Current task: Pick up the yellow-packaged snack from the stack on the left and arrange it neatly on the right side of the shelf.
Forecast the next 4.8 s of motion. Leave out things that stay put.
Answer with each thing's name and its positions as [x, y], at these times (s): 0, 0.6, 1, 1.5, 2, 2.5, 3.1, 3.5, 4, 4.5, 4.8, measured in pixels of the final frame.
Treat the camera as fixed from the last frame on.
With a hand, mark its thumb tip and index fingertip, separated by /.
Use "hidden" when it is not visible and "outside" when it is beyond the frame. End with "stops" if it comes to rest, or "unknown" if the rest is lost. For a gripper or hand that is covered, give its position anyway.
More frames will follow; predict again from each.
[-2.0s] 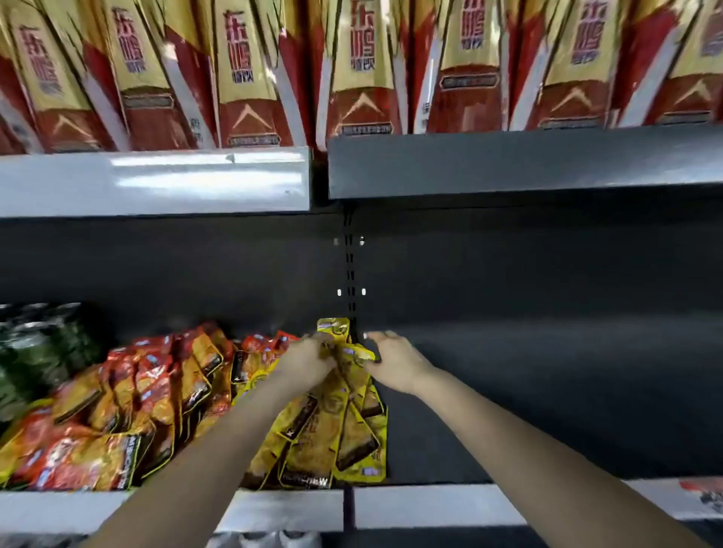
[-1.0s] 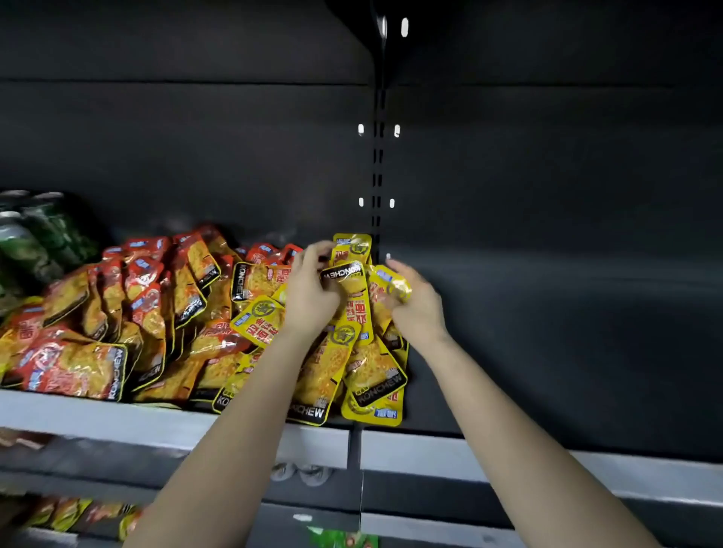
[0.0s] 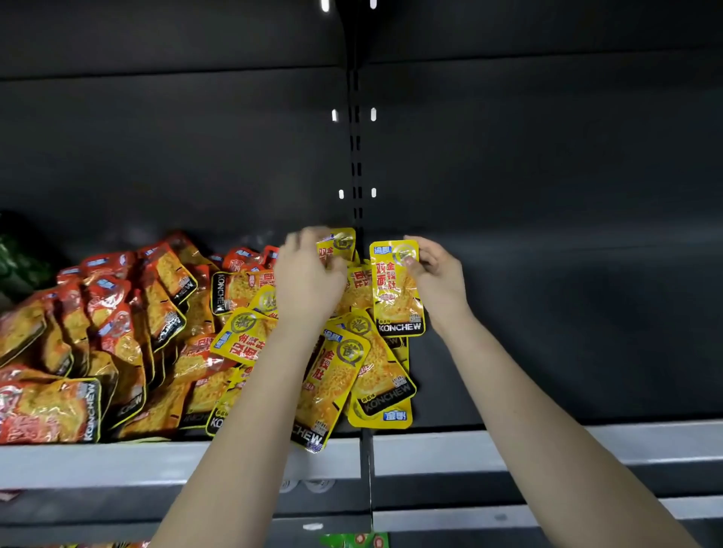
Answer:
yellow snack packet: [396, 288] [429, 276] [637, 254] outside outside outside outside outside outside stops
yellow snack packet: [348, 282] [380, 273] [572, 253] outside outside outside outside outside outside stops
left hand: [335, 258]/[327, 229] [385, 242]/[374, 247] [574, 227]/[563, 209] outside outside outside outside outside outside [433, 316]/[419, 272] [336, 353]/[304, 306]
right hand: [404, 261]/[401, 238] [437, 250]/[439, 232] [653, 224]/[657, 203] outside outside outside outside outside outside [509, 265]/[486, 236] [375, 341]/[355, 275]

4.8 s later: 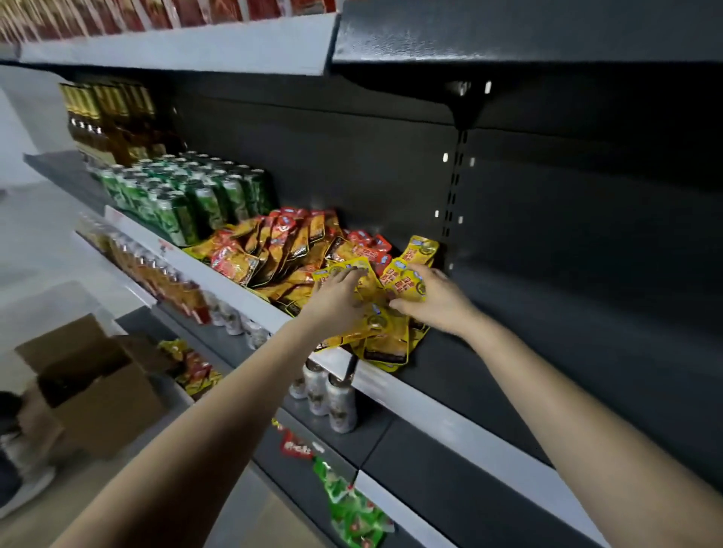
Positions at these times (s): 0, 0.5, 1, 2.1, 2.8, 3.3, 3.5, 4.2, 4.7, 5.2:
yellow snack packet: [403, 282] [386, 298] [395, 291] [562, 355] outside outside outside outside outside outside
yellow snack packet: hidden [351, 309] [352, 307] [505, 338] outside outside outside outside stops
left hand: [369, 302]/[366, 267] [371, 290]/[368, 266] [372, 296]/[382, 271] [526, 302]/[529, 299] outside outside outside outside outside [436, 296]/[439, 275]
right hand: [391, 302]/[405, 260] [377, 304]/[370, 253] [389, 289]/[385, 243] [579, 353]/[607, 316] outside outside outside outside outside [483, 310]/[489, 280]

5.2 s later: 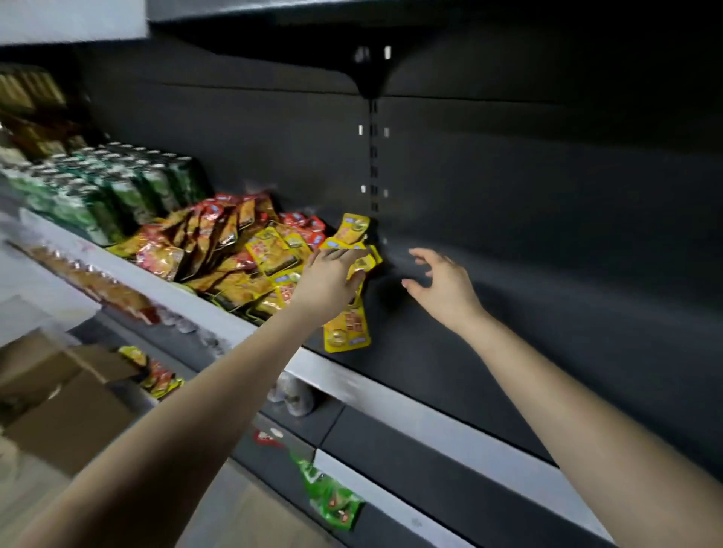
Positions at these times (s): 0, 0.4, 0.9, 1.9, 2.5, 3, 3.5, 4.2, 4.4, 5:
yellow snack packet: hidden [334, 252] [303, 248] [406, 260] [673, 369] outside outside outside outside outside
yellow snack packet: [272, 251] [272, 251] [277, 250] [337, 211] [570, 291] outside [720, 369] [719, 376] [711, 369] [711, 369]
left hand: [361, 271]/[364, 250] [300, 271]/[294, 238] [281, 261]/[268, 228] [332, 179]/[338, 176] [588, 249]/[587, 244] outside outside [683, 332]/[707, 320] [629, 298]/[658, 288] [345, 261]/[359, 252]
right hand: [404, 281]/[410, 250] [320, 265]/[328, 225] [285, 268]/[294, 224] [416, 235]/[420, 230] outside outside outside outside outside/[706, 337] [384, 276]/[378, 265]

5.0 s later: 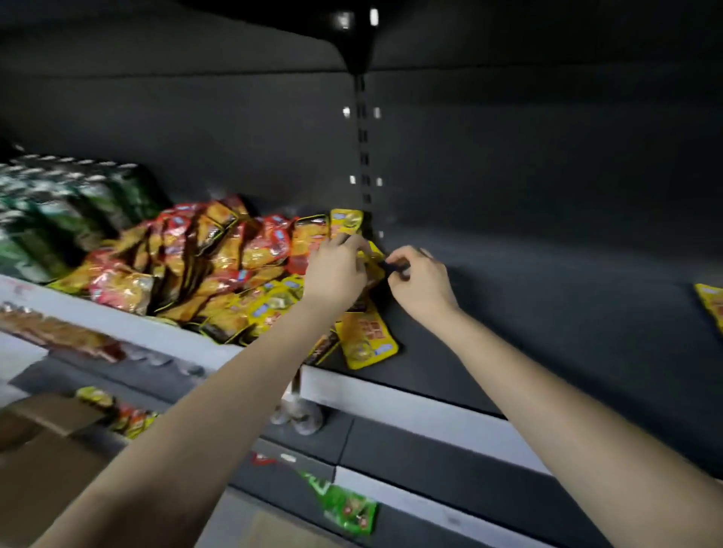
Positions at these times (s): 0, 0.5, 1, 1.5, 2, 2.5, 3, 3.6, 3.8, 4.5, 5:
yellow snack packet: hidden [331, 303] [343, 293] [341, 297] [379, 277] [424, 277] outside outside outside outside outside
yellow snack packet: hidden hidden [287, 291] [295, 294] [289, 271] [352, 232] [697, 292] outside outside outside outside
left hand: [349, 262]/[362, 250] [302, 306]/[287, 275] [290, 274]/[282, 277] [302, 280]/[293, 278] [285, 239]/[273, 244] [346, 192]/[334, 196] [667, 242]/[651, 237] outside outside outside outside
right hand: [397, 274]/[387, 263] [313, 300]/[330, 245] [343, 270]/[355, 227] [373, 271]/[361, 245] [422, 264]/[412, 233] [466, 239]/[451, 219] outside outside outside outside outside

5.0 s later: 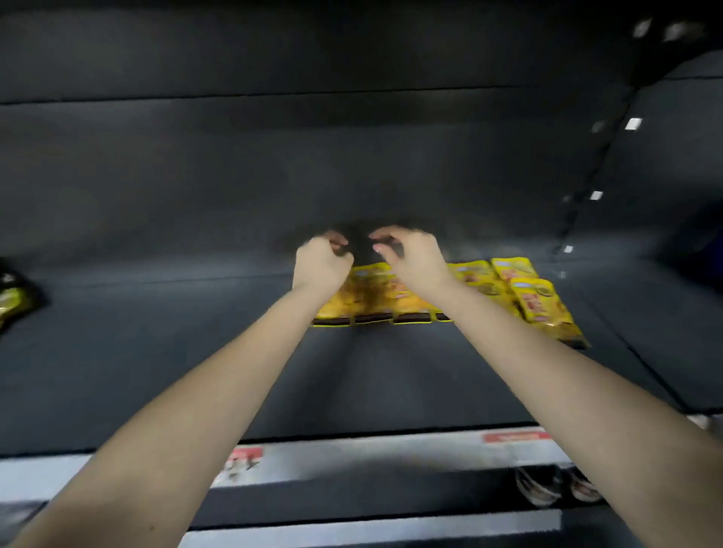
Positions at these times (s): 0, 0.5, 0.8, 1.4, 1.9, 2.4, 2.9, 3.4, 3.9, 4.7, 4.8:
yellow snack packet: hidden hidden hidden outside outside outside [2, 289] [298, 282] [454, 313] [461, 331] [453, 330]
yellow snack packet: hidden hidden hidden outside outside outside outside [244, 270] [407, 303] [416, 319] [415, 323]
left hand: [343, 253]/[347, 244] outside outside outside outside outside outside [251, 263]/[243, 260] [400, 295]/[395, 280] [405, 294]/[401, 271] [388, 281]/[387, 267]
right hand: [378, 247]/[371, 238] outside outside outside outside outside [35, 250]/[38, 226] [310, 239]/[314, 234] [457, 269]/[456, 267] [444, 279]/[445, 280] [417, 277]/[417, 275]

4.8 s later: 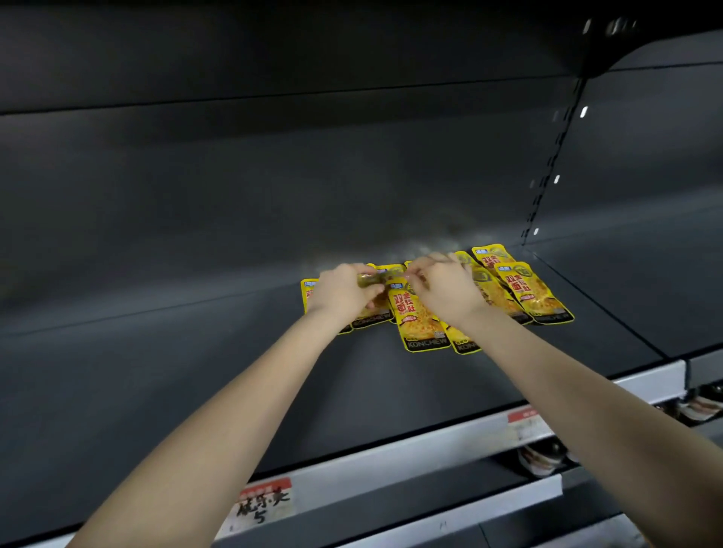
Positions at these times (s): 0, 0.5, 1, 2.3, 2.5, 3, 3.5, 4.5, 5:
yellow snack packet: outside outside outside outside outside [226, 311] [382, 319] [373, 329] [373, 332]
yellow snack packet: hidden outside outside outside outside [162, 314] [326, 322] [336, 335] [337, 335]
left hand: [382, 281]/[377, 267] [111, 310]/[123, 287] outside outside outside [152, 284]/[143, 286] [313, 296]/[306, 293] [314, 311]/[307, 313] [312, 311]/[313, 309]
right hand: [409, 273]/[407, 272] [151, 314]/[153, 292] outside outside outside [219, 269]/[202, 263] [374, 278]/[359, 274] [381, 305]/[358, 278] [372, 299]/[365, 294]

